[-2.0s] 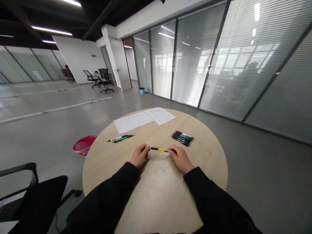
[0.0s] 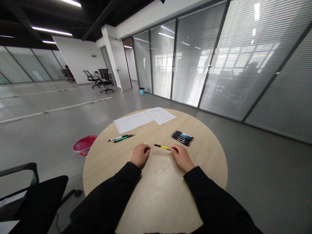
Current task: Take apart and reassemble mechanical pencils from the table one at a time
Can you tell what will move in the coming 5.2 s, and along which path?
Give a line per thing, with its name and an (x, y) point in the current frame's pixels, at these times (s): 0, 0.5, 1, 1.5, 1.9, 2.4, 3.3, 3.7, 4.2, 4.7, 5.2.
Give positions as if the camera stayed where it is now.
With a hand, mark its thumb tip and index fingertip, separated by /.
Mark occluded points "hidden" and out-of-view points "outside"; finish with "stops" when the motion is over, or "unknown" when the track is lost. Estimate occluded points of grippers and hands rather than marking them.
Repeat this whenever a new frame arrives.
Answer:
yellow and black pencil barrel: (163, 147) (163, 147) (162, 149) (164, 147) (169, 144) (168, 146) stops
thin dark refill tube: hidden hidden (152, 147) (151, 146) (148, 141) (153, 144) (157, 147) (159, 149) (161, 148) (162, 150) (162, 150)
tiny metal spring: hidden hidden hidden hidden hidden hidden hidden hidden (149, 145) (154, 155) (155, 155)
left hand: (149, 151)/(151, 150) (151, 148)/(151, 146) (152, 147)/(152, 148) (150, 145)/(149, 148) (142, 142)/(141, 144) (146, 144)/(145, 146) (151, 147)/(150, 150) (151, 147)/(151, 150) (148, 145)/(147, 148) (152, 155)/(153, 156) (151, 156)/(152, 157)
right hand: (172, 149)/(170, 150) (172, 149)/(169, 150) (171, 150)/(169, 151) (173, 148)/(170, 149) (177, 146)/(175, 146) (174, 147)/(173, 150) (171, 149)/(169, 147) (168, 150)/(168, 152) (170, 150)/(169, 152) (169, 152)/(170, 154) (169, 152)/(169, 154)

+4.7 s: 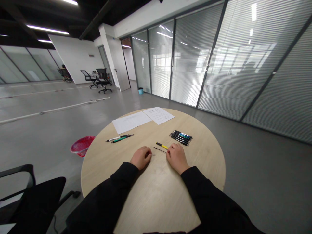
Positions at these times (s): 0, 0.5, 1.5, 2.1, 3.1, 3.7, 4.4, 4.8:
thin dark refill tube: (161, 150) (161, 150) (161, 150) (155, 147) (147, 146) (140, 141) (141, 141) (145, 142)
left hand: (150, 155)/(151, 156) (150, 156)/(150, 157) (149, 153)/(151, 153) (152, 148)/(153, 148) (145, 142)/(143, 145) (136, 139)/(136, 140) (136, 138)/(135, 140) (140, 140)/(140, 141)
right hand: (168, 152)/(168, 154) (168, 152)/(168, 154) (169, 151)/(168, 153) (165, 150)/(165, 153) (173, 148)/(172, 150) (171, 148)/(170, 150) (169, 149)/(167, 150) (168, 149)/(166, 150)

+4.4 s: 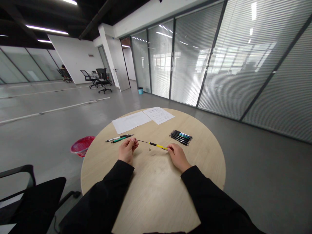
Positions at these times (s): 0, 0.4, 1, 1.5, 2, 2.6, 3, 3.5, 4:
thin dark refill tube: (141, 141) (145, 142) stops
left hand: (135, 138)/(135, 140) (139, 140)/(139, 141) (147, 144)/(147, 144) (146, 144)/(146, 143) (146, 144)/(145, 146) stops
right hand: (169, 149)/(167, 150) (168, 149)/(166, 150) (165, 153)/(163, 152) stops

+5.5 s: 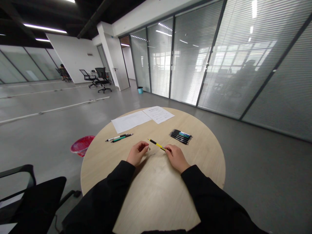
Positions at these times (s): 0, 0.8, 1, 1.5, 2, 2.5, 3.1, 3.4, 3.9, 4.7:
tiny metal spring: (153, 154) (153, 154) (151, 151) (145, 142) (146, 143) (147, 145) (148, 146) (148, 146) hidden hidden
left hand: (149, 147)/(149, 147) (153, 154)/(152, 158) (151, 153)/(151, 156) (145, 144)/(143, 145) (145, 144)/(144, 145) (146, 145)/(146, 145) (149, 148)/(148, 144) stops

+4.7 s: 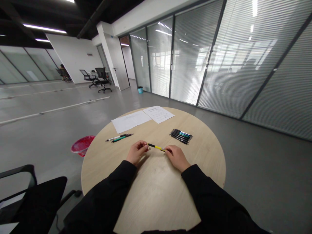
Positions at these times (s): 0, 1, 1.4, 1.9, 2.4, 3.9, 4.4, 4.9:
small metal pencil tip cone: (150, 149) (146, 142) (145, 142) (146, 144) (146, 145) stops

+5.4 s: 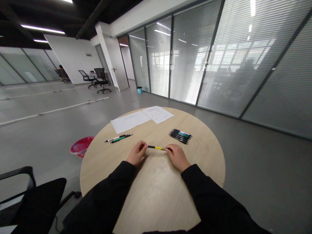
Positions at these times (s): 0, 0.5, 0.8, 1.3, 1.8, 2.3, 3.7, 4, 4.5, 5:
right hand: (167, 150)/(164, 150) (167, 150)/(164, 150) (167, 150)/(164, 150) (167, 150)/(164, 150) (167, 150)/(164, 150) (167, 149)/(164, 150) (167, 149)/(165, 149) (168, 149)/(165, 148) (169, 149)/(167, 146) (171, 147)/(168, 145)

